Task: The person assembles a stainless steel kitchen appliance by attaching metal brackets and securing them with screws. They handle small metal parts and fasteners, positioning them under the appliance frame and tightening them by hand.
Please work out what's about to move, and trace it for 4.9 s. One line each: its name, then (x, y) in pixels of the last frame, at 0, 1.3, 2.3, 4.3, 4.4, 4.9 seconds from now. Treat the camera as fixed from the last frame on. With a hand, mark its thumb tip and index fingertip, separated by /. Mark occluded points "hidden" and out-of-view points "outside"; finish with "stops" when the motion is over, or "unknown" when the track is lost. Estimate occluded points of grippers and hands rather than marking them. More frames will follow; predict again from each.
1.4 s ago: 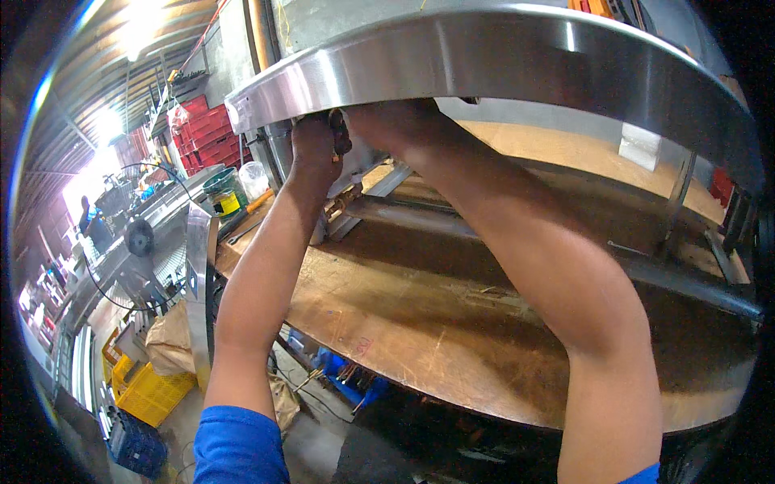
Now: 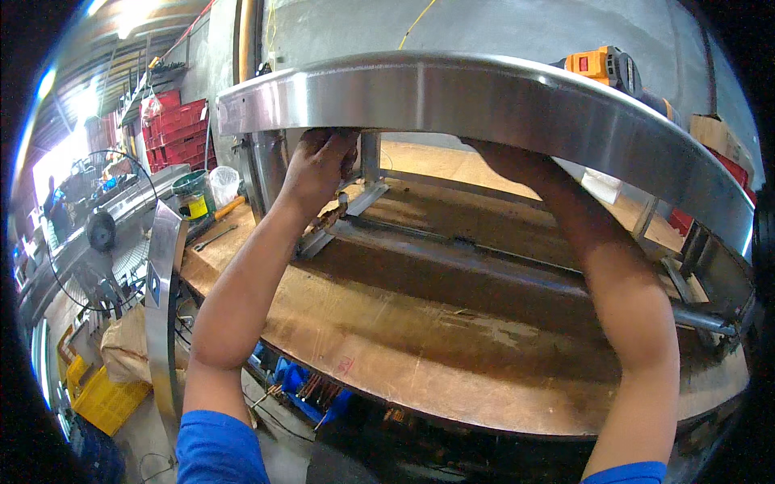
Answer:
left hand: (354, 124)/(356, 144) (343, 137)/(348, 124) (335, 123)/(335, 140) (348, 172)/(353, 125) (347, 171)/(358, 122) (347, 181)/(356, 129)
right hand: (453, 134)/(461, 118) (493, 117)/(499, 112) (434, 119)/(446, 105) (458, 130)/(470, 122) (457, 134)/(465, 121) (463, 131)/(457, 116)

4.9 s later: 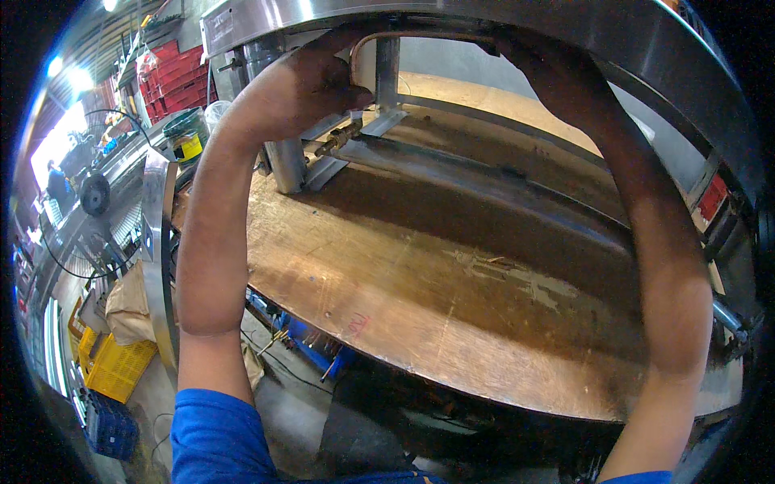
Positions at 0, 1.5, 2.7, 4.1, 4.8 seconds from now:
bent copper tube with nut: (394, 34) (393, 29) (378, 37) (355, 47) (348, 51)
left hand: (361, 97)/(373, 37) (349, 79)/(351, 94) (352, 111)/(374, 77) (361, 116)/(374, 81) (360, 114)/(366, 82)
right hand: (507, 49)/(497, 33) (493, 43)/(493, 34) (404, 53)/(405, 37) (345, 37)/(360, 18) (344, 45)/(357, 35)

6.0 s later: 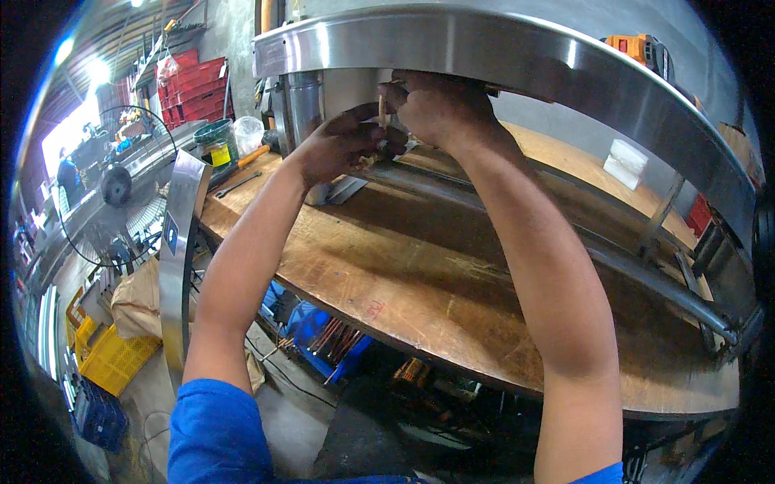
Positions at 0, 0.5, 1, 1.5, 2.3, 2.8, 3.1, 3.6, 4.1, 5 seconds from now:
left hand: (384, 139)/(388, 116) (378, 138)/(386, 110) (385, 137)/(386, 105) (382, 133)/(386, 104) (385, 139)/(389, 102) (377, 135)/(378, 96) (373, 127)/(380, 100) (385, 123)/(391, 126) (380, 108)/(392, 120) (385, 134)/(391, 124)
right hand: (387, 89)/(393, 79) (385, 88)/(392, 80) (380, 90)/(391, 80) (384, 90)/(394, 79) (382, 87)/(398, 78) (383, 90)/(402, 86) (369, 88)/(391, 85) (384, 82)/(405, 56) (381, 78)/(405, 61) (379, 79)/(399, 69)

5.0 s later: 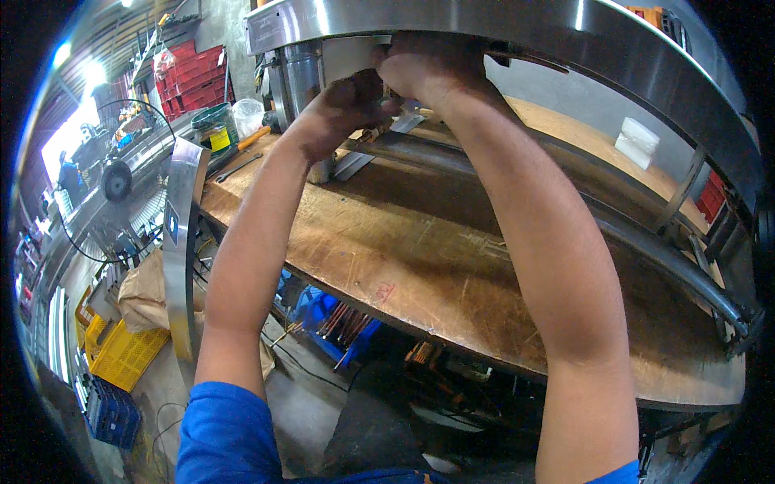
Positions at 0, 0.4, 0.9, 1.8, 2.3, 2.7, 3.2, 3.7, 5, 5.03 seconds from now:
bent copper tube with nut: (383, 68) (385, 77) (380, 69) (381, 63) (382, 65) (382, 76) (399, 56) (410, 49) (399, 54) (399, 52)
left hand: (389, 106)/(396, 95) (382, 118)/(393, 93) (384, 112)/(388, 84) (375, 90)/(377, 57) (377, 95)/(378, 60) (380, 109)/(386, 89) (404, 65)/(409, 51) (399, 41)/(402, 50) (385, 94)/(391, 82) (385, 94)/(391, 82)
right hand: (381, 48)/(402, 38) (375, 61)/(391, 58) (377, 62)/(392, 62) (385, 61)/(394, 60) (383, 63)/(392, 56) (380, 67)/(391, 65) (420, 48)/(433, 40) (416, 53)/(430, 37) stops

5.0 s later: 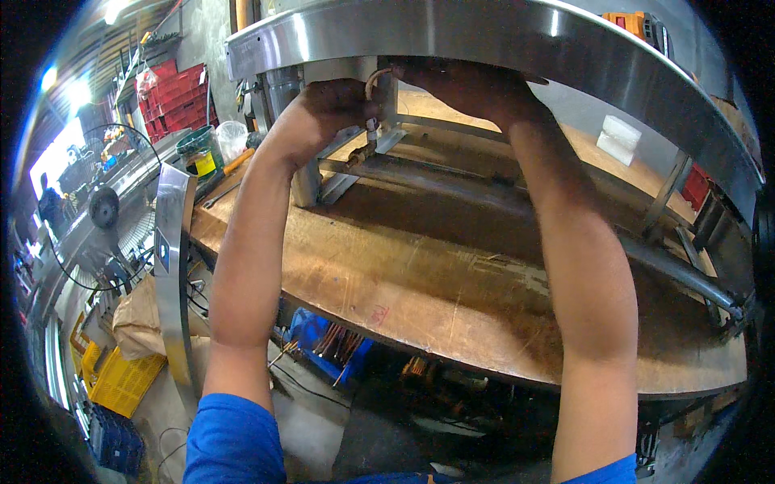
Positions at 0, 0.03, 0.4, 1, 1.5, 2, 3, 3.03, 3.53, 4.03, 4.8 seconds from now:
bent copper tube with nut: (380, 74) (380, 72) (380, 73) (373, 85) (372, 83) (370, 83) (370, 83) (369, 84) (370, 79) (403, 69) (400, 74)
left hand: (368, 116)/(374, 102) (368, 116)/(374, 103) (369, 117)/(375, 106) (371, 127)/(373, 116) (367, 138)/(366, 131) (363, 144)/(369, 133) (356, 125)/(367, 95) (357, 124)/(365, 92) (364, 134)/(373, 101) (350, 88)/(367, 86) (384, 104)/(396, 102)
right hand: (397, 77)/(407, 54) (398, 78)/(407, 54) (397, 70)/(407, 60) (377, 66)/(392, 57) (376, 68)/(393, 57) (373, 69)/(391, 54) (385, 80)/(395, 75) (387, 82)/(396, 74) (377, 74)/(402, 66) (405, 131)/(410, 126) (374, 134)/(376, 136)

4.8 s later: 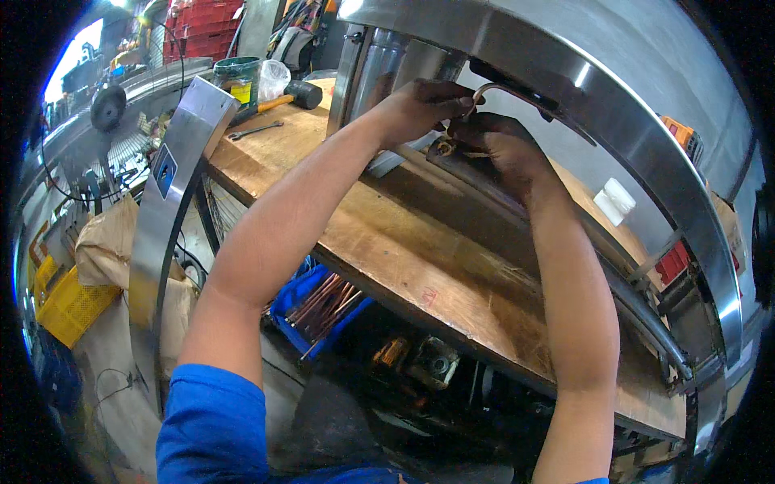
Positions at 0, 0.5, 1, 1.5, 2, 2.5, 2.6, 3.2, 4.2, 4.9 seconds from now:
bent copper tube with nut: (494, 86) (493, 82) (493, 81) (494, 81) (494, 80) (481, 77) (475, 77) (468, 70) hidden hidden
bent copper tube with nut: hidden hidden hidden hidden hidden hidden hidden (725, 340) (693, 279) (696, 289)
left hand: (470, 104)/(473, 106) (457, 79)/(460, 98) (454, 86)/(455, 102) (448, 77)/(452, 96) (450, 76)/(452, 98) (412, 85)/(417, 91) (400, 82)/(407, 83) (432, 123)/(430, 104) (710, 332)/(708, 320) (711, 338)/(712, 326)
right hand: (455, 127)/(448, 128) (447, 125)/(457, 129) (445, 122)/(450, 125) (452, 118)/(448, 123) (449, 125)/(446, 129) (431, 119)/(431, 119) (428, 115)/(435, 113) (609, 331)/(624, 307) (703, 333)/(710, 329) (712, 347)/(713, 348)

